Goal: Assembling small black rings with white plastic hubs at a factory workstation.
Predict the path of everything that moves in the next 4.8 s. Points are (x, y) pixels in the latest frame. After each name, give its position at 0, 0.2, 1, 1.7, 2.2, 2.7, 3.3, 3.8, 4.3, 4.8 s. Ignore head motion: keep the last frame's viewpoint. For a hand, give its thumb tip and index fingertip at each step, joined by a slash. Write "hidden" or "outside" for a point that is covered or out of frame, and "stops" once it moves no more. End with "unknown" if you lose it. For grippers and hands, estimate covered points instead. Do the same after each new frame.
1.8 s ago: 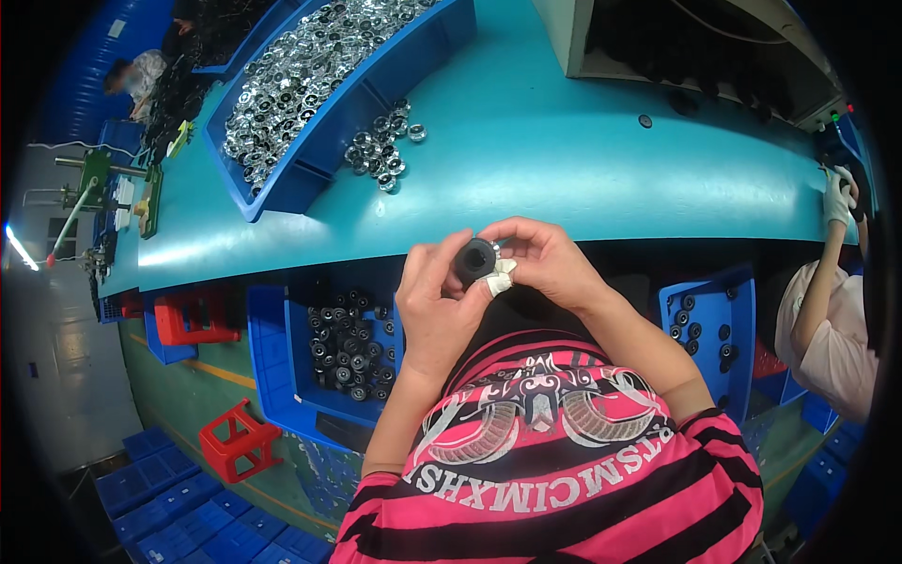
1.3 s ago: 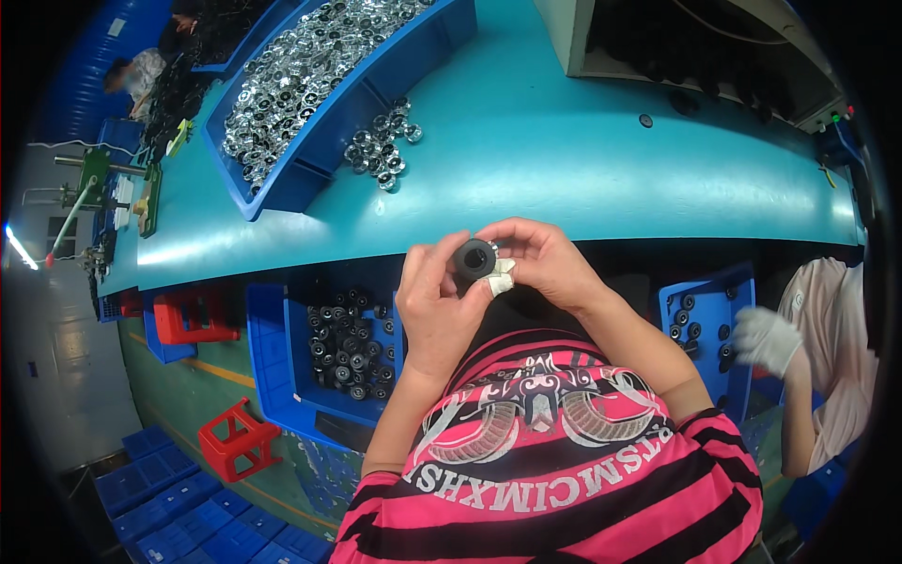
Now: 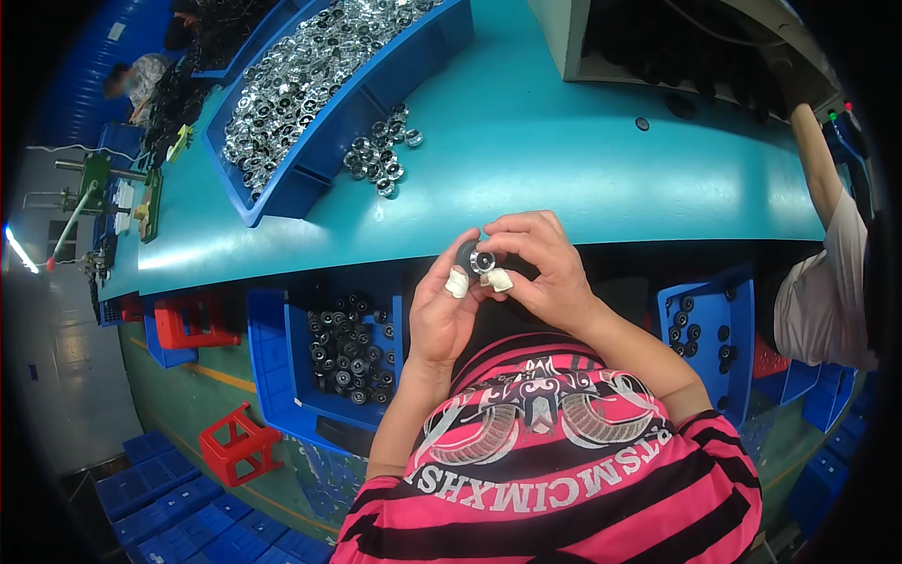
black rubber ring: (472, 258) (472, 256) (485, 238) (487, 232) (511, 231) (510, 240) (527, 258) (381, 317) hidden hidden
shiny silver hub: (483, 262) (482, 265) (484, 248) (502, 238) (514, 232) (509, 240) (529, 258) (381, 317) hidden hidden
left hand: (456, 268)/(474, 234) (480, 265)/(479, 235) (483, 238)/(481, 221) (491, 238)/(489, 214) (535, 259)/(512, 206) (512, 255)/(506, 214) (537, 276)/(530, 235) (396, 333)/(379, 301) (499, 218)/(499, 196) (506, 215)/(515, 204)
right hand: (496, 277)/(487, 250) (500, 275)/(489, 253) (506, 261)/(488, 232) (516, 248)/(495, 220) (528, 236)/(503, 226) (534, 240)/(510, 237) (547, 270)/(526, 259) (571, 226)/(558, 206) (593, 30)/(609, 5) outside

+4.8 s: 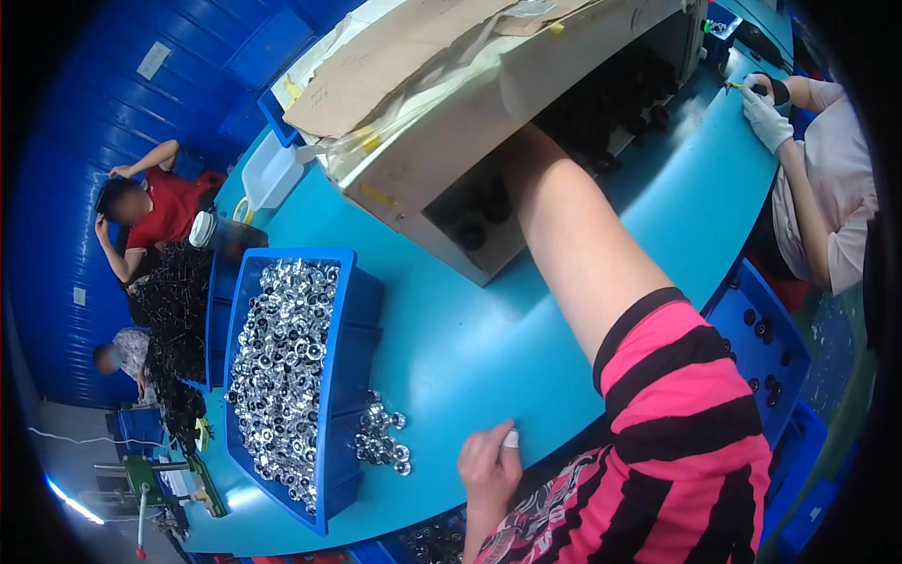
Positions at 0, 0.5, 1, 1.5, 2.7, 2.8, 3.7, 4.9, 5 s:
black rubber ring: hidden hidden (523, 422) (536, 416) (498, 399) (496, 417) (454, 501) (482, 486) (483, 486)
shiny silver hub: hidden hidden hidden hidden hidden hidden (414, 420) (503, 478) (503, 479)
left hand: (505, 436)/(507, 426) (502, 422)/(503, 416) (511, 433)/(503, 422) (527, 423)/(524, 403) (497, 466)/(479, 445) (493, 469)/(477, 444) (428, 516)/(437, 485) (484, 499)/(472, 470) (477, 502)/(474, 469)
right hand: (450, 88)/(464, 61) (395, 143)/(395, 116) (430, 84)/(437, 64) (398, 154)/(396, 126) (515, 410)/(482, 385) (514, 426)/(478, 402) (425, 428)/(404, 423) (513, 482)/(499, 467) (512, 485)/(501, 472)

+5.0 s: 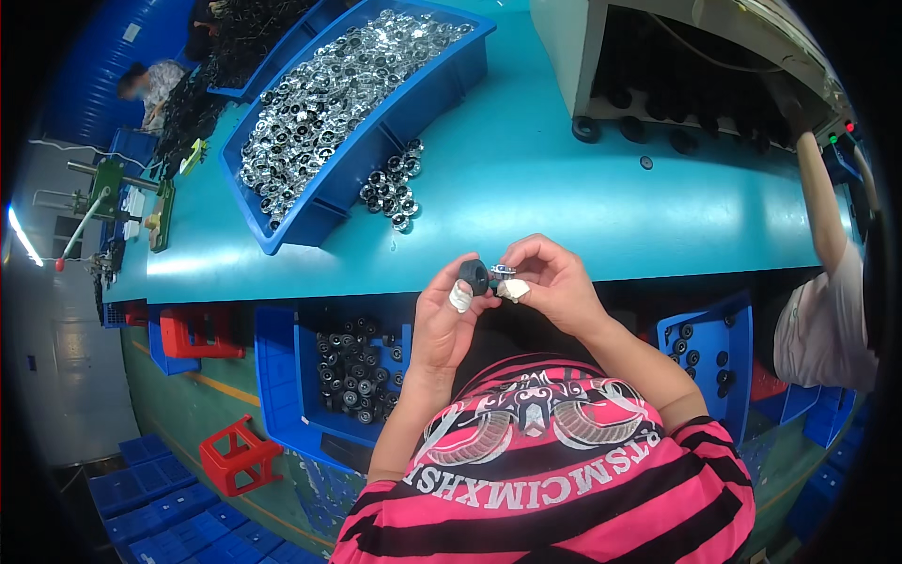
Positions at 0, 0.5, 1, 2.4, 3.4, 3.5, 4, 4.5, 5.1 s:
black rubber ring: (474, 276) (478, 281) (484, 275) (501, 265) (501, 268) (503, 267) (496, 273) (410, 313) (479, 304)
shiny silver hub: (502, 275) (492, 280) (493, 283) (502, 267) (501, 269) (505, 267) (496, 273) (411, 313) hidden
left hand: (461, 285)/(472, 258) (461, 288)/(480, 262) (480, 287)/(490, 260) (490, 274)/(494, 246) (501, 285)/(491, 244) (505, 288)/(493, 243) (504, 293)/(491, 254) (416, 328)/(406, 299) (484, 326)/(474, 281)
right hand: (506, 288)/(505, 266) (505, 297)/(502, 281) (510, 297)/(503, 287) (520, 274)/(506, 250) (522, 268)/(504, 250) (523, 263)/(504, 246) (518, 263)/(497, 249) (545, 236)/(536, 216) (488, 304)/(466, 271)

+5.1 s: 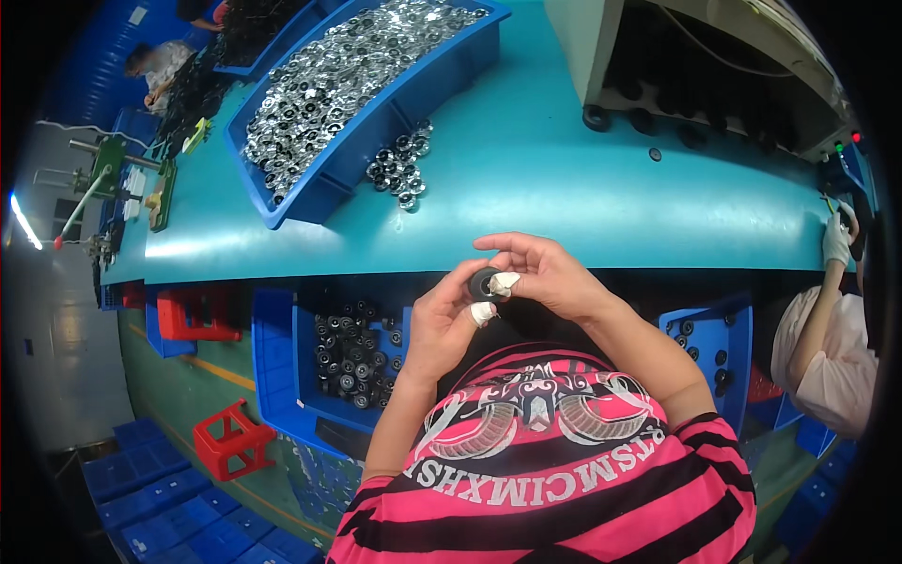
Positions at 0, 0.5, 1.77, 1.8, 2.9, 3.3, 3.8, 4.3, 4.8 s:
black rubber ring: (596, 118) (596, 118) (453, 264) (453, 264) (497, 258) (499, 263) (482, 264) stops
shiny silver hub: hidden hidden hidden hidden (540, 251) (535, 260) (529, 271) (521, 267) (527, 262)
left hand: (489, 308)/(481, 262) (403, 342)/(395, 308) (416, 271)/(440, 236) (416, 271)/(440, 236) (512, 285)/(479, 221) (512, 288)/(487, 231) (452, 259)/(482, 234) (457, 257)/(486, 234) (448, 257)/(485, 237)
right hand: (495, 285)/(473, 251) (546, 210)/(543, 178) (435, 193)/(417, 173) (436, 193)/(418, 173) (543, 272)/(540, 241) (533, 285)/(533, 250) (530, 289)/(527, 254) (522, 283)/(518, 253) (529, 277)/(524, 248)

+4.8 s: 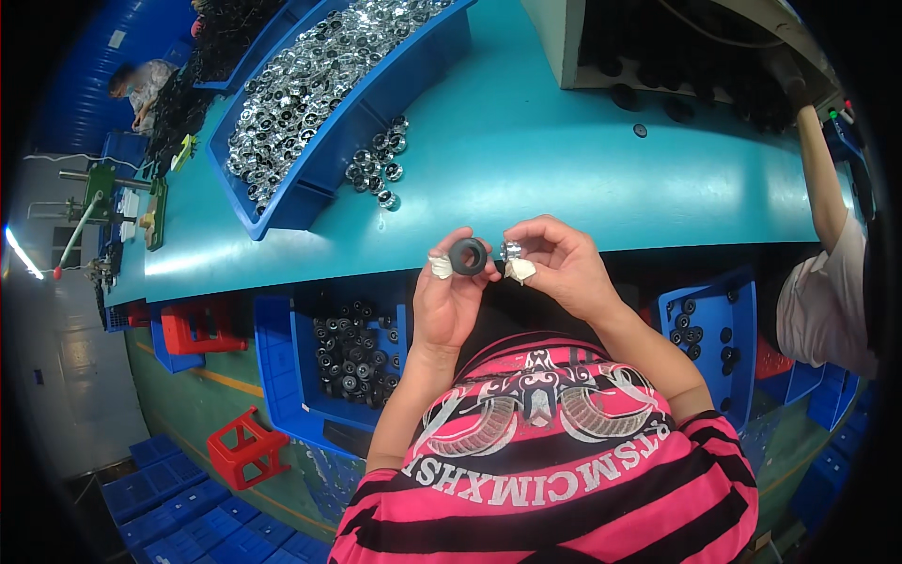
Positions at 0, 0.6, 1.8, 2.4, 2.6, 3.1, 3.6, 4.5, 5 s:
black rubber ring: (468, 257) (477, 256) (481, 253) (484, 255) (483, 250) (494, 242) (519, 242) (512, 237) (509, 238)
shiny silver hub: (510, 252) (507, 249) (479, 263) (485, 264) hidden hidden hidden (513, 240) (511, 243)
left hand: (430, 253)/(466, 229) (446, 258)/(473, 232) (481, 261)/(480, 234) (488, 260)/(481, 238) (487, 251)/(485, 230) (488, 242)/(494, 223) (513, 263)/(510, 219) (521, 259)/(507, 214) (514, 263)/(503, 223)
right hand: (513, 268)/(506, 238) (505, 273)/(505, 241) (508, 267)/(507, 239) (500, 276)/(488, 243) (498, 270)/(488, 237) (507, 263)/(498, 235) (521, 248)/(516, 229) (533, 241)/(515, 215) (531, 250)/(511, 225)

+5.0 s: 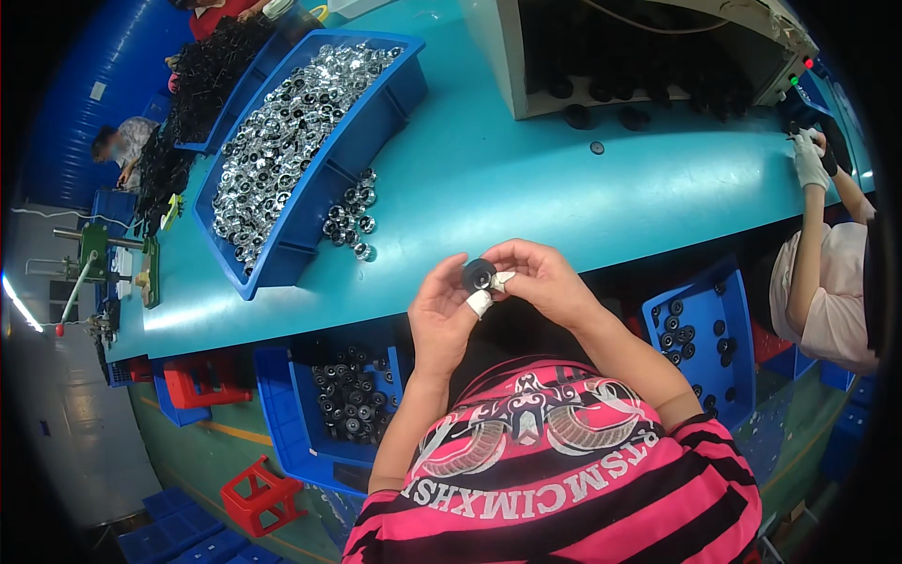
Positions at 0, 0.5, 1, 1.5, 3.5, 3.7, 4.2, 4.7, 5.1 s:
black rubber ring: (578, 117) (578, 117) (578, 117) (530, 160) (431, 298) (441, 296) (452, 292) (452, 293) (443, 290)
shiny silver hub: hidden hidden hidden hidden (461, 279) (462, 288) (472, 290) (461, 294) (440, 296)
left hand: (485, 298)/(471, 262) (464, 302)/(460, 277) (372, 366)/(373, 341) (444, 328)/(447, 298) (393, 296)/(424, 272) (408, 296)/(433, 273) (433, 296)/(443, 272) (443, 296)/(449, 273) (442, 294)/(443, 273)
right hand: (500, 283)/(479, 263) (487, 296)/(469, 259) (533, 227)/(525, 195) (530, 184)/(534, 134) (466, 291)/(452, 264) (469, 302)/(454, 279) (477, 302)/(465, 281) (478, 302)/(456, 276) (482, 302)/(465, 264)

